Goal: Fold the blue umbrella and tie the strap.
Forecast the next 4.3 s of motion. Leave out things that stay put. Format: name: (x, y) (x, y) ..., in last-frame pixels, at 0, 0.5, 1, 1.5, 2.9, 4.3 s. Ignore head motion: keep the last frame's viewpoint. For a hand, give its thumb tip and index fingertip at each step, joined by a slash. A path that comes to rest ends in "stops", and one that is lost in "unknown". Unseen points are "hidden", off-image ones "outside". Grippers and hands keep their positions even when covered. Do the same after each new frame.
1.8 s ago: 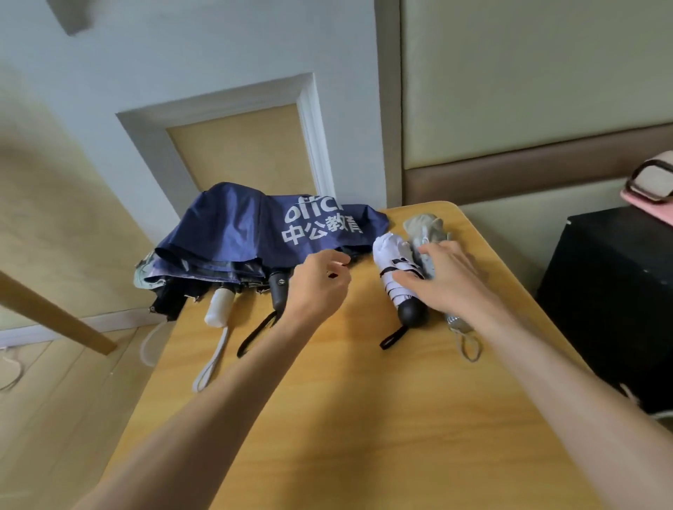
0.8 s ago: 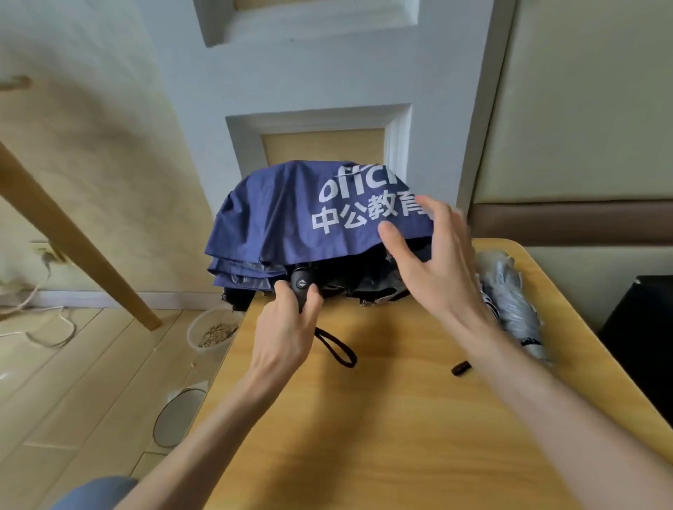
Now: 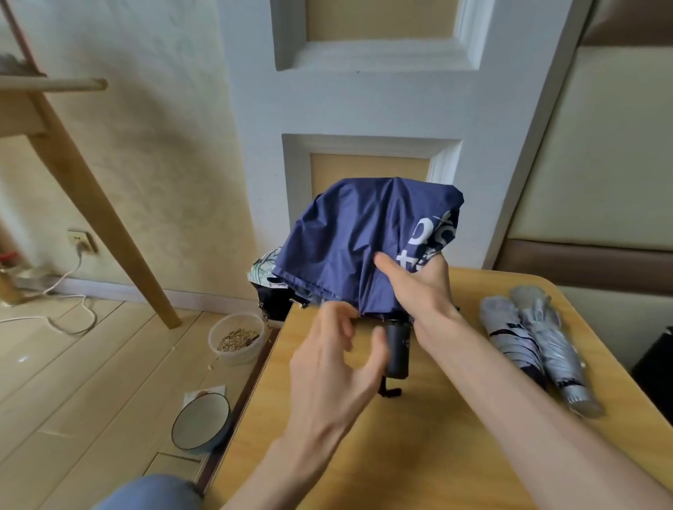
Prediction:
blue umbrella with white lettering: (373, 247) (364, 262) (377, 275) (361, 281) (368, 292) (381, 296)
left hand: (387, 331)/(358, 321) (398, 325)/(364, 291) (346, 282)/(383, 298) (403, 345)/(386, 328) (383, 330)/(375, 337) (393, 331)/(374, 321)
right hand: (376, 255)/(392, 250) (350, 275)/(358, 254) (370, 285)/(376, 264) (356, 303)/(360, 273) (450, 270)/(434, 252) (481, 307)/(485, 279)

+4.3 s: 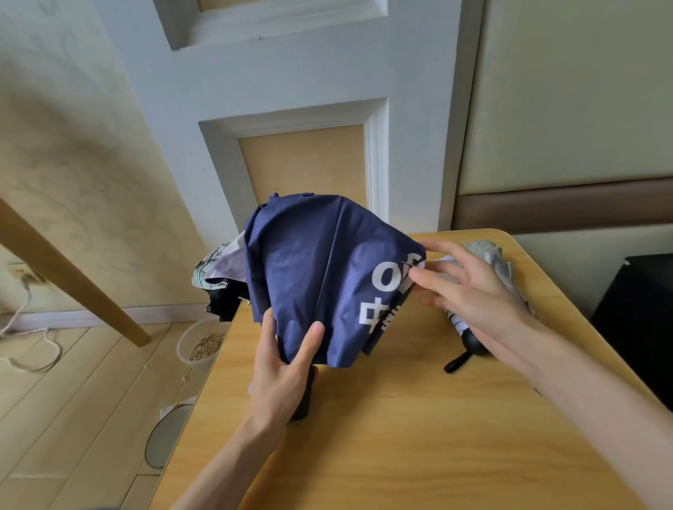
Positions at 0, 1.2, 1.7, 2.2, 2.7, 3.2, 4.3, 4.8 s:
blue umbrella with white lettering: (321, 279) (304, 274) (279, 278) (294, 276) (304, 280) (313, 282) (331, 290) (316, 287)
left hand: (320, 315)/(305, 307) (310, 313)/(300, 323) (284, 304)/(273, 315) (298, 315)/(279, 320) (310, 322)/(283, 311) (322, 323)/(289, 302) (351, 376)/(312, 298) (365, 384)/(331, 307)
right hand: (411, 273)/(415, 243) (422, 318)/(417, 264) (367, 338)/(362, 273) (394, 292)/(375, 286) (409, 270)/(401, 269) (413, 277)/(401, 259) (413, 255)/(396, 237) (299, 216)/(326, 216)

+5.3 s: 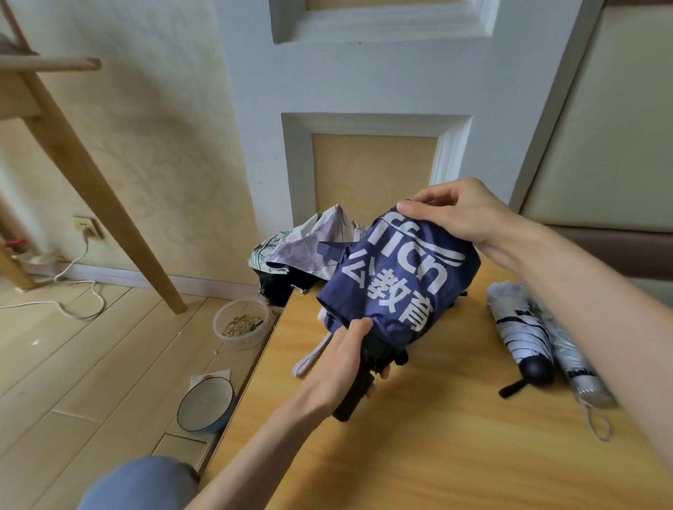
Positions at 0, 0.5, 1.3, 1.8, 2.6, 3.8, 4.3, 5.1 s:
blue umbrella with white lettering: (391, 286) (398, 291) (387, 276) (389, 279) (404, 303) (385, 279) (389, 281) (345, 264)
left hand: (370, 321)/(388, 349) (365, 315)/(322, 254) (379, 313)/(337, 255) (416, 340)/(375, 289) (429, 379)/(393, 290) (383, 301)/(366, 334) (366, 297)/(377, 332) (323, 276)/(346, 312)
right hand: (395, 206)/(401, 213) (403, 218)/(409, 201) (407, 234)/(424, 205) (384, 221)/(413, 235) (389, 213)/(394, 225) (441, 245)/(435, 231) (454, 244)/(439, 249) (399, 302)/(402, 298)

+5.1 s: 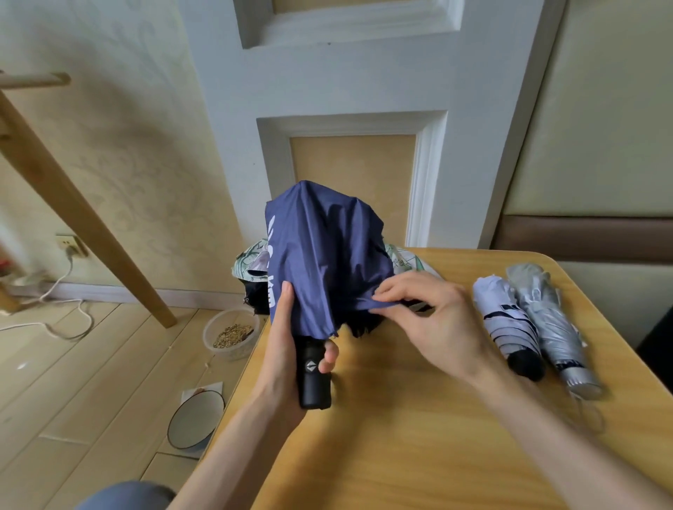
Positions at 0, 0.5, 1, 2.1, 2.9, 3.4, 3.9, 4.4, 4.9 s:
blue umbrella with white lettering: (321, 268) (318, 265) (313, 263) (316, 262) (312, 251) (301, 251) (324, 245) (323, 247) (322, 250)
left hand: (299, 282)/(324, 317) (302, 282)/(332, 316) (289, 280)/(306, 304) (330, 295)/(319, 281) (338, 302)/(306, 287) (318, 293)/(285, 276) (339, 294)/(289, 248) (318, 300)/(283, 236) (309, 301)/(273, 228)
right hand: (379, 304)/(381, 299) (374, 294)/(374, 297) (408, 279)/(398, 246) (333, 292)/(351, 282) (374, 317)/(393, 252) (430, 283)/(427, 280) (407, 215)/(403, 205) (416, 213)/(420, 205) (418, 232)/(425, 232)

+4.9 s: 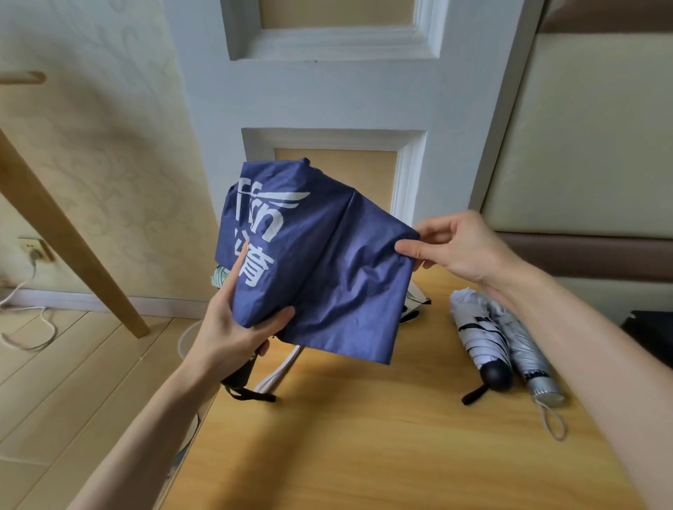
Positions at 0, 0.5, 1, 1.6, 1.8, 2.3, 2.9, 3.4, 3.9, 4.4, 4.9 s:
blue umbrella with white lettering: (305, 263) (305, 262) (302, 259) (293, 253) (286, 253) (299, 257) (296, 264) (295, 256) (295, 254) (300, 258) (290, 253)
left hand: (291, 312)/(255, 240) (287, 309)/(271, 280) (287, 310)/(269, 286) (290, 299)/(264, 284) (284, 296)/(258, 279) (285, 313)/(266, 292) (279, 318)/(266, 296) (276, 311)/(259, 291) (280, 311)/(263, 288) (287, 314)/(267, 284) (281, 305)/(260, 292)
right hand: (398, 247)/(404, 247) (404, 257)/(396, 242) (381, 245)/(377, 252) (363, 300)/(364, 289) (363, 302)/(371, 290) (388, 225)/(382, 221) (390, 262)/(380, 253) (409, 228)/(409, 231) (404, 232)/(404, 230) (402, 231)/(392, 245) (369, 247)/(364, 253)

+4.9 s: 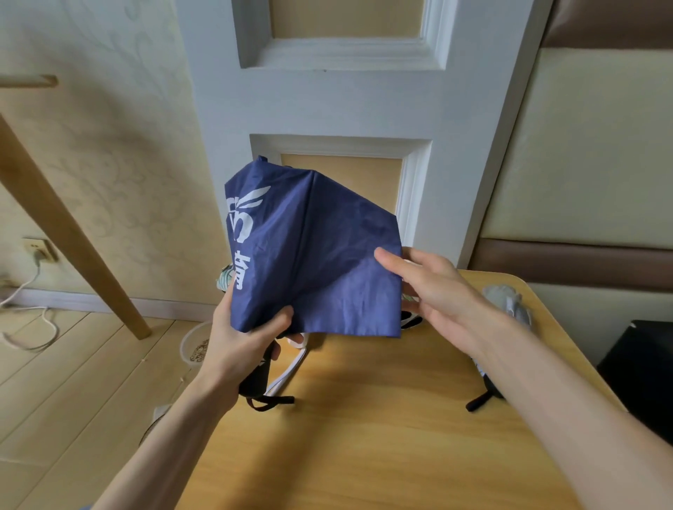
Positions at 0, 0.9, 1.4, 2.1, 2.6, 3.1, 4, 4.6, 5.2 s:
blue umbrella with white lettering: (300, 258) (312, 286) (332, 287) (339, 295) (370, 301) (369, 311) (322, 276) (331, 276) (315, 280)
left hand: (290, 309)/(269, 296) (326, 320)/(311, 337) (325, 315)/(318, 331) (318, 314)/(309, 338) (296, 311)/(254, 257) (358, 339)/(336, 341) (320, 324)/(293, 321) (337, 336)/(317, 308) (351, 348)/(321, 311)
right hand: (378, 254)/(372, 259) (304, 225)/(297, 218) (337, 217)/(351, 217) (346, 240)/(366, 249) (362, 228)/(384, 240) (343, 230)/(380, 229) (368, 237)/(363, 217) (408, 230)/(390, 240) (361, 264)/(346, 256)

